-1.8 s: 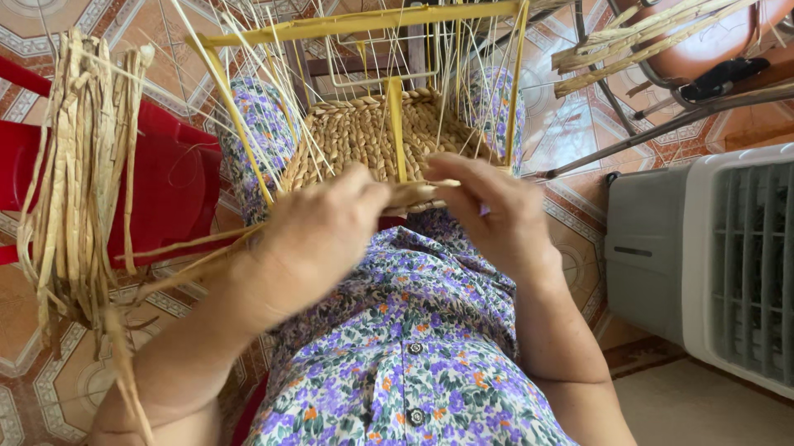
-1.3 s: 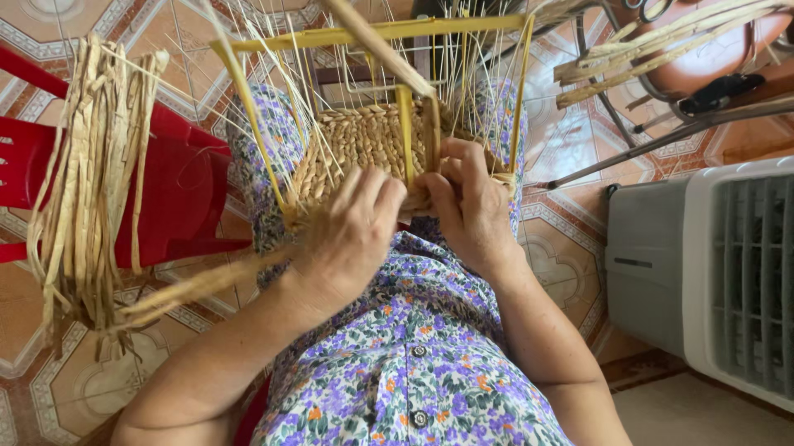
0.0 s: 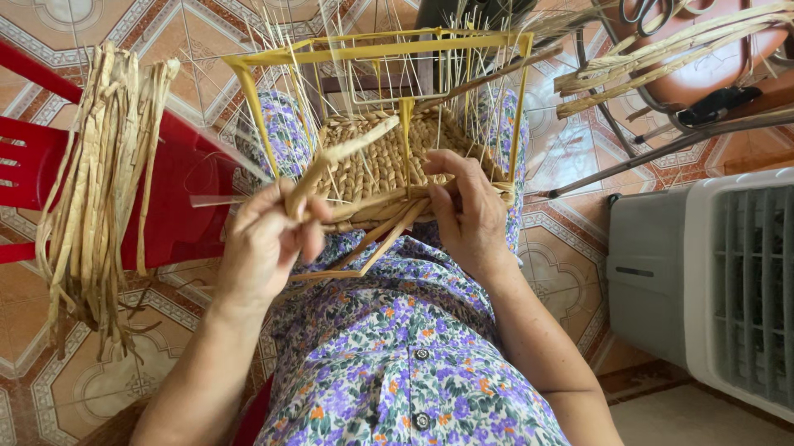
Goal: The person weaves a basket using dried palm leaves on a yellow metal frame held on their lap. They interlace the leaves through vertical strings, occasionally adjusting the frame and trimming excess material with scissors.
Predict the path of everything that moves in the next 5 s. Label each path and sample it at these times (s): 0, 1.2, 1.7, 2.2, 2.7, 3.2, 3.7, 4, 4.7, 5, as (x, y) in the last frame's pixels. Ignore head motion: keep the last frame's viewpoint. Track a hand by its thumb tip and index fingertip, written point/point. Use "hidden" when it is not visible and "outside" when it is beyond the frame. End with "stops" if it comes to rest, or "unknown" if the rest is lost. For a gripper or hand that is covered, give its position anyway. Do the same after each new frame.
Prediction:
yellow metal frame with woven basket: (387, 130) (403, 126) (400, 128) (394, 120) (390, 125) (389, 125) (396, 123) (403, 121) (400, 124) (399, 127)
left hand: (307, 210)/(317, 211) (381, 219)/(401, 196) (386, 211)/(376, 216) (394, 245)/(391, 223) (357, 223)/(376, 189) (366, 209)/(350, 198) (364, 225)/(355, 193) (335, 226)/(311, 203) (348, 244)/(321, 222) (351, 173)/(352, 170)
right hand: (437, 184)/(436, 156) (425, 222)/(418, 179) (404, 197)/(409, 186) (402, 200)/(390, 184) (420, 176)/(422, 167) (386, 187)/(388, 180) (376, 201)/(372, 190) (377, 186)/(384, 178) (355, 194)/(358, 183) (374, 189)/(375, 177)

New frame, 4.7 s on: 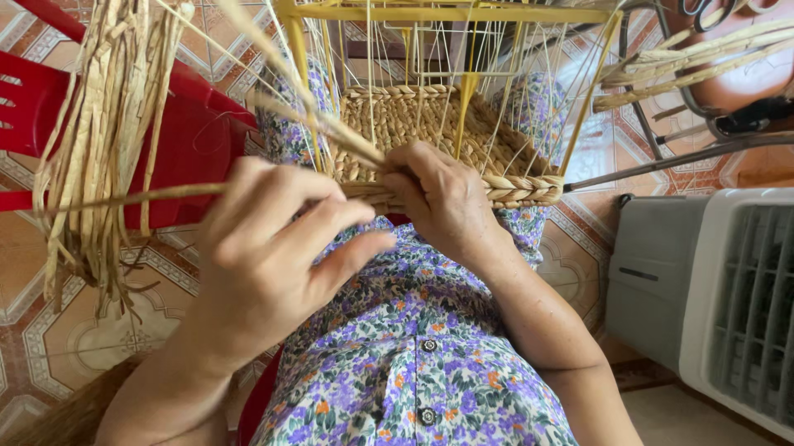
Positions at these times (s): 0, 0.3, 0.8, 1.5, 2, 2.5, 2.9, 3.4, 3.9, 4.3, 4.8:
yellow metal frame with woven basket: (444, 104) (442, 107) (435, 105) (433, 109) (441, 107) (441, 108) (440, 109) (439, 109) (435, 118) (439, 119) (448, 118)
left hand: (390, 229)/(362, 203) (386, 152)/(386, 149) (342, 199)/(337, 184) (312, 203)/(312, 183) (360, 171)/(362, 169) (315, 204)/(301, 174) (322, 212)/(337, 184) (306, 187)/(299, 174) (309, 162)/(335, 166) (237, 199)/(247, 197) (326, 212)/(321, 203)
right hand: (388, 174)/(391, 164) (407, 171)/(409, 158) (382, 191)/(378, 175) (349, 204)/(348, 182) (380, 158)/(375, 148) (353, 171)/(354, 164) (377, 147)/(383, 147) (342, 181)/(346, 152) (333, 189)/(329, 180) (350, 181)/(331, 146) (356, 183)/(339, 137)

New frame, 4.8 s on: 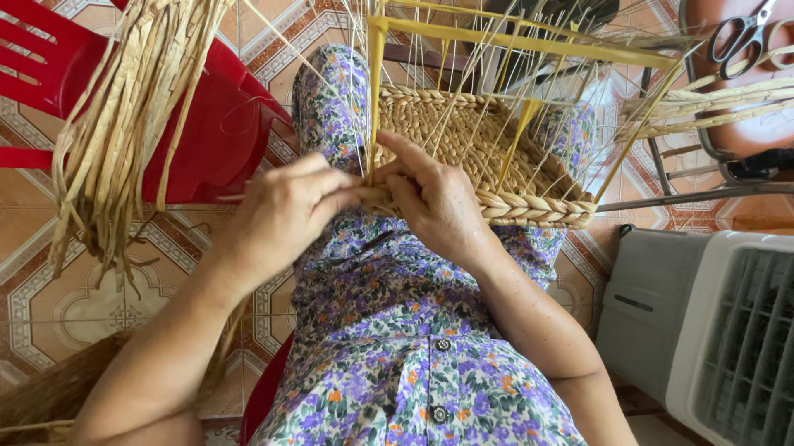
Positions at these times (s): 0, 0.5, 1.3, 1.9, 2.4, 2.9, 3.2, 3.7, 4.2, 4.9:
yellow metal frame with woven basket: (494, 121) (536, 99) (447, 49) (434, 77) (426, 86) (433, 70) (450, 53) (430, 65) (432, 62) (436, 62)
left hand: (359, 202)/(354, 192) (343, 136)/(361, 129) (285, 78)/(288, 51) (289, 90)/(270, 61) (292, 93)/(258, 88) (292, 90)/(265, 60) (383, 90)/(389, 87) (560, 127)/(550, 132) (530, 129)/(530, 127) (558, 119)/(550, 100)
right hand: (394, 176)/(382, 129) (438, 171)/(454, 129) (616, 98)/(614, 67) (575, 130)/(575, 115) (573, 132)/(571, 115) (587, 128)/(603, 103) (581, 131)/(584, 111) (591, 132)/(588, 129) (569, 136)/(569, 132) (553, 134)/(559, 118)

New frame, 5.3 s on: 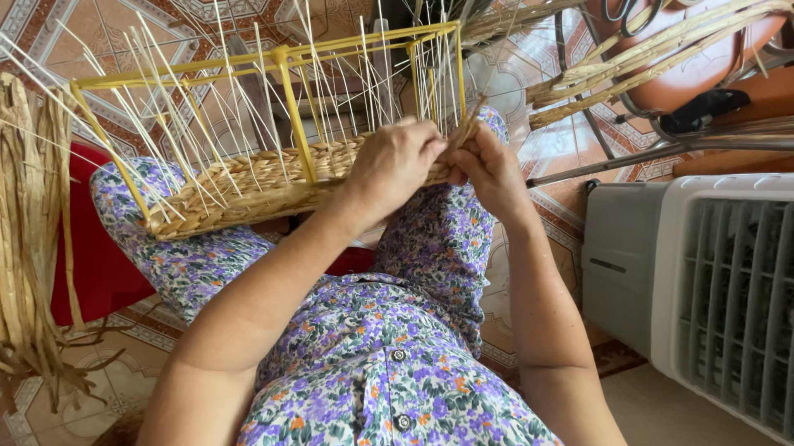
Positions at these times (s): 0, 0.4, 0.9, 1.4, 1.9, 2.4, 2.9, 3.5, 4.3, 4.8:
yellow metal frame with woven basket: (292, 134) (297, 125) (320, 131) (316, 128) (316, 128) (316, 128) (305, 132) stops
dried palm leaf strip: hidden hidden hidden hidden outside (295, 265) (286, 221) (277, 210) (287, 237) (244, 267)
left hand: (444, 145)/(436, 146) (426, 165)/(432, 139) (351, 209)/(355, 182) (96, 208)/(76, 211) outside (277, 290)/(283, 241) (445, 184)/(442, 157) (447, 161)/(441, 147) (422, 168)/(417, 176) (411, 146)/(417, 128)
right hand: (453, 150)/(450, 144) (449, 154)/(439, 145) (455, 160)/(451, 155) (509, 169)/(507, 162) (517, 170)/(511, 166) (425, 253)/(427, 247) (470, 157)/(475, 133) (459, 181)/(470, 180) (473, 130)/(466, 134) (438, 147)/(439, 144)

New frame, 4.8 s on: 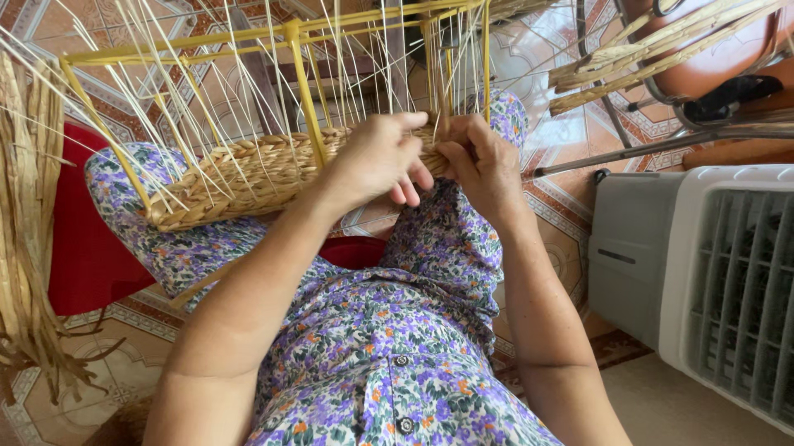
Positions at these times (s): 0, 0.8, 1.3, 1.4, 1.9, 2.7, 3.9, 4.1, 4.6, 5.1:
yellow metal frame with woven basket: (304, 118) (309, 112) (304, 118) (303, 119) (310, 112) (310, 113) (310, 113) (314, 113) (317, 114) (322, 113)
dried palm leaf strip: (242, 263) (294, 258) (250, 213) (249, 194) (270, 150) (241, 171) (234, 170) (239, 171) (238, 186) (283, 312)
left hand: (417, 138)/(423, 119) (430, 205)/(426, 153) (394, 168)/(396, 158) (408, 170)/(399, 148) (405, 139)/(409, 113) (371, 167)/(354, 160) (401, 121)/(396, 132) (397, 171)/(397, 154) (369, 223)/(349, 209) (263, 324)/(250, 313)
right hand: (445, 139)/(447, 136) (439, 134)/(444, 132) (421, 162)/(417, 144) (416, 157)/(414, 142) (432, 144)/(431, 141) (418, 146)/(419, 143) (407, 147)/(402, 137) (395, 161)/(395, 151) (394, 154)/(401, 147) (397, 153)/(403, 134)

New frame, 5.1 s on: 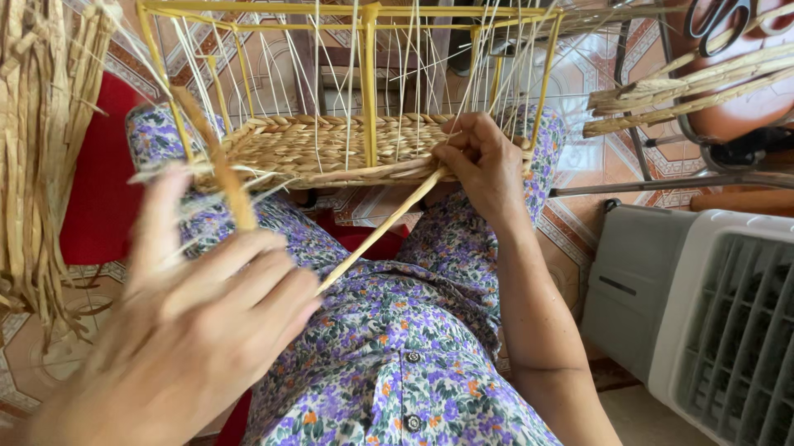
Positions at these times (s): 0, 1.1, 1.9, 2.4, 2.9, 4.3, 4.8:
dried palm leaf strip: (310, 292) (285, 226) (285, 226) (285, 226) (285, 226) (296, 200) (278, 218)
dried palm leaf strip: hidden hidden outside (189, 193) (304, 230) (325, 205) (239, 222)
left hand: (307, 301)/(295, 289) (58, 147)/(36, 146) outside (162, 213)/(167, 190) (400, 236)/(405, 201) (423, 187)/(422, 164) (412, 172)/(420, 167)
right hand: (440, 150)/(450, 132) (477, 153)/(474, 142) (476, 156)/(472, 149) (444, 219)/(441, 169) (435, 215)/(428, 210) (451, 129)/(462, 125) (474, 131)/(467, 126)

